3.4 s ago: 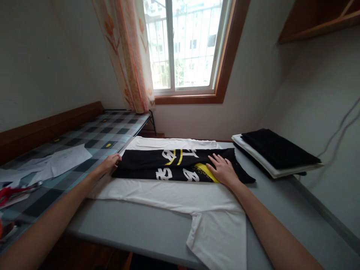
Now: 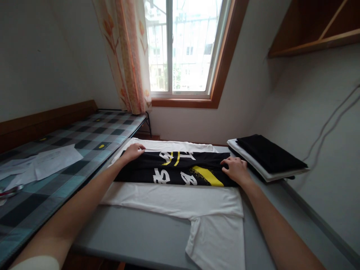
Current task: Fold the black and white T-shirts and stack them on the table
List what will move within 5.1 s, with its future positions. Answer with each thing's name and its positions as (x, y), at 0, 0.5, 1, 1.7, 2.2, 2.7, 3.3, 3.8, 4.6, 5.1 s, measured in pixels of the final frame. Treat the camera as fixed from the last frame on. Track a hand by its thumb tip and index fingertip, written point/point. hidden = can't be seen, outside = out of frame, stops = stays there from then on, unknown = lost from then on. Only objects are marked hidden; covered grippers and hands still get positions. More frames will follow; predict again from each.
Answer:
black T-shirt with white and yellow print: (178, 168) (177, 168) (177, 168) (179, 168) (177, 168) (179, 168) (177, 168) (178, 167) (190, 169) (192, 168)
left hand: (145, 152)/(145, 151) (163, 152)/(162, 153) (168, 156)/(168, 154) (172, 163)/(171, 155) (170, 159)/(165, 151) (140, 153)/(140, 150) (131, 151)/(126, 151) (128, 158)/(127, 151) (169, 153)/(168, 142) (173, 163)/(167, 163)
right hand: (224, 166)/(221, 165) (226, 166)/(224, 165) (221, 164)/(222, 166) (198, 159)/(203, 153) (214, 159)/(219, 154) (208, 161)/(210, 156) stops

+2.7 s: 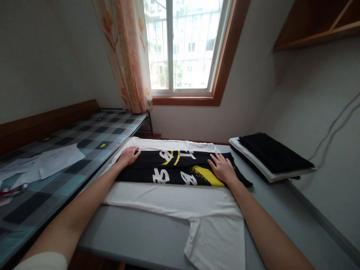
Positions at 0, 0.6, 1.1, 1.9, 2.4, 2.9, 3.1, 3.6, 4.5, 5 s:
black T-shirt with white and yellow print: (178, 167) (176, 167) (177, 167) (190, 168) stops
left hand: (140, 152)/(140, 150) (130, 151)/(126, 150) (127, 158)/(126, 151) (168, 153)/(167, 142) (172, 163)/(167, 162) (169, 164)/(170, 162) (169, 162)/(169, 164) (165, 151)/(165, 152) (173, 159)/(171, 151) (172, 162)/(172, 152)

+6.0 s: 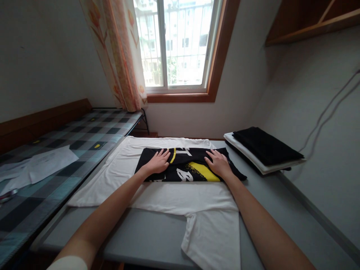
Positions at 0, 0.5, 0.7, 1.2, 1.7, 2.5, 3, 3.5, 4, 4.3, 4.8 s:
left hand: (167, 163)/(171, 153) (173, 162)/(174, 154) (175, 163)/(175, 154) (175, 163)/(175, 155) (175, 163)/(175, 155) (175, 163)/(174, 152) (175, 163)/(175, 155) (170, 160)/(172, 152) stops
right hand: (206, 157)/(206, 152) (206, 157)/(206, 152) (206, 157)/(206, 152) (206, 158)/(206, 152) (206, 157)/(206, 152) (206, 157)/(206, 152) (206, 157)/(207, 152) (194, 162)/(194, 155) (199, 157)/(200, 153) (220, 154)/(227, 154) (220, 153)/(227, 149)

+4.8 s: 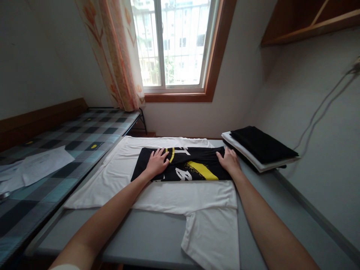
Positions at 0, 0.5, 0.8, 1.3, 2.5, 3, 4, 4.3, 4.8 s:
black T-shirt with white and yellow print: (185, 164) (185, 164) (184, 163) (184, 163) (186, 163) (174, 165) (171, 164) stops
left hand: (168, 159)/(169, 152) (168, 159)/(169, 153) (168, 159)/(169, 153) (166, 158)/(165, 152) (176, 158)/(175, 158) (179, 154)/(177, 149) (184, 174)/(183, 168) (186, 181)/(188, 175) (180, 175)/(181, 176)

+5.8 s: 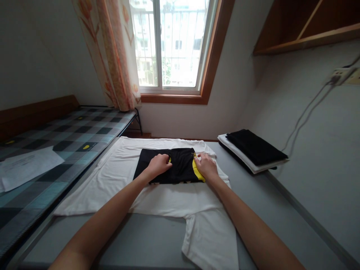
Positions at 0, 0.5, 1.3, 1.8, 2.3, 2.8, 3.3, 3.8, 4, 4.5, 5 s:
black T-shirt with white and yellow print: (169, 166) (169, 166) (174, 164) (187, 165) (174, 163) (168, 165) (168, 165) (169, 165) (169, 166) (174, 160) (190, 163)
left hand: (169, 164)/(167, 165) (178, 165)/(179, 155) (180, 165)/(182, 154) (179, 171)/(181, 160) (164, 140)/(170, 145) (164, 157)/(161, 146) (157, 155)/(159, 147) (159, 154)/(161, 148) (159, 151)/(159, 145) (158, 147)/(158, 139) (173, 163)/(171, 154)
right hand: (196, 157)/(198, 158) (194, 159)/(197, 162) (198, 157)/(198, 155) (208, 158)/(210, 158) (188, 145)/(185, 145) (173, 174)/(171, 161) (172, 176)/(170, 163) (180, 164)/(186, 173) (179, 166)/(185, 171) (187, 159)/(188, 155) (200, 154)/(201, 150)

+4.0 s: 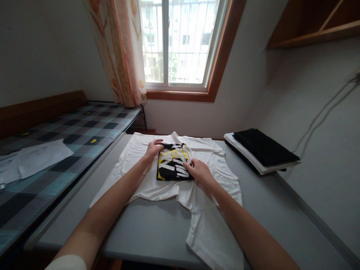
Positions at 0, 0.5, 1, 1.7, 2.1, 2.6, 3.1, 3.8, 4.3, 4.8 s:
black T-shirt with white and yellow print: (174, 162) (179, 156) (195, 160) (196, 159) (197, 161) (195, 161) (196, 158) (203, 150) (275, 121) hidden
left hand: (164, 147)/(163, 141) (164, 143)/(163, 135) (177, 160)/(176, 150) (186, 171)/(191, 158) (192, 172)/(197, 170) (207, 179)/(211, 174) (207, 167)/(208, 165) (182, 136)/(187, 142) (187, 149)/(188, 156) (187, 152)/(186, 157)
right hand: (184, 162)/(189, 168) (192, 156)/(193, 152) (205, 152)/(206, 148) (194, 165)/(196, 155) (215, 153)/(213, 153) (217, 154)/(216, 156) (219, 153)/(215, 167) (216, 147)/(215, 139) (286, 120)/(279, 115) unknown

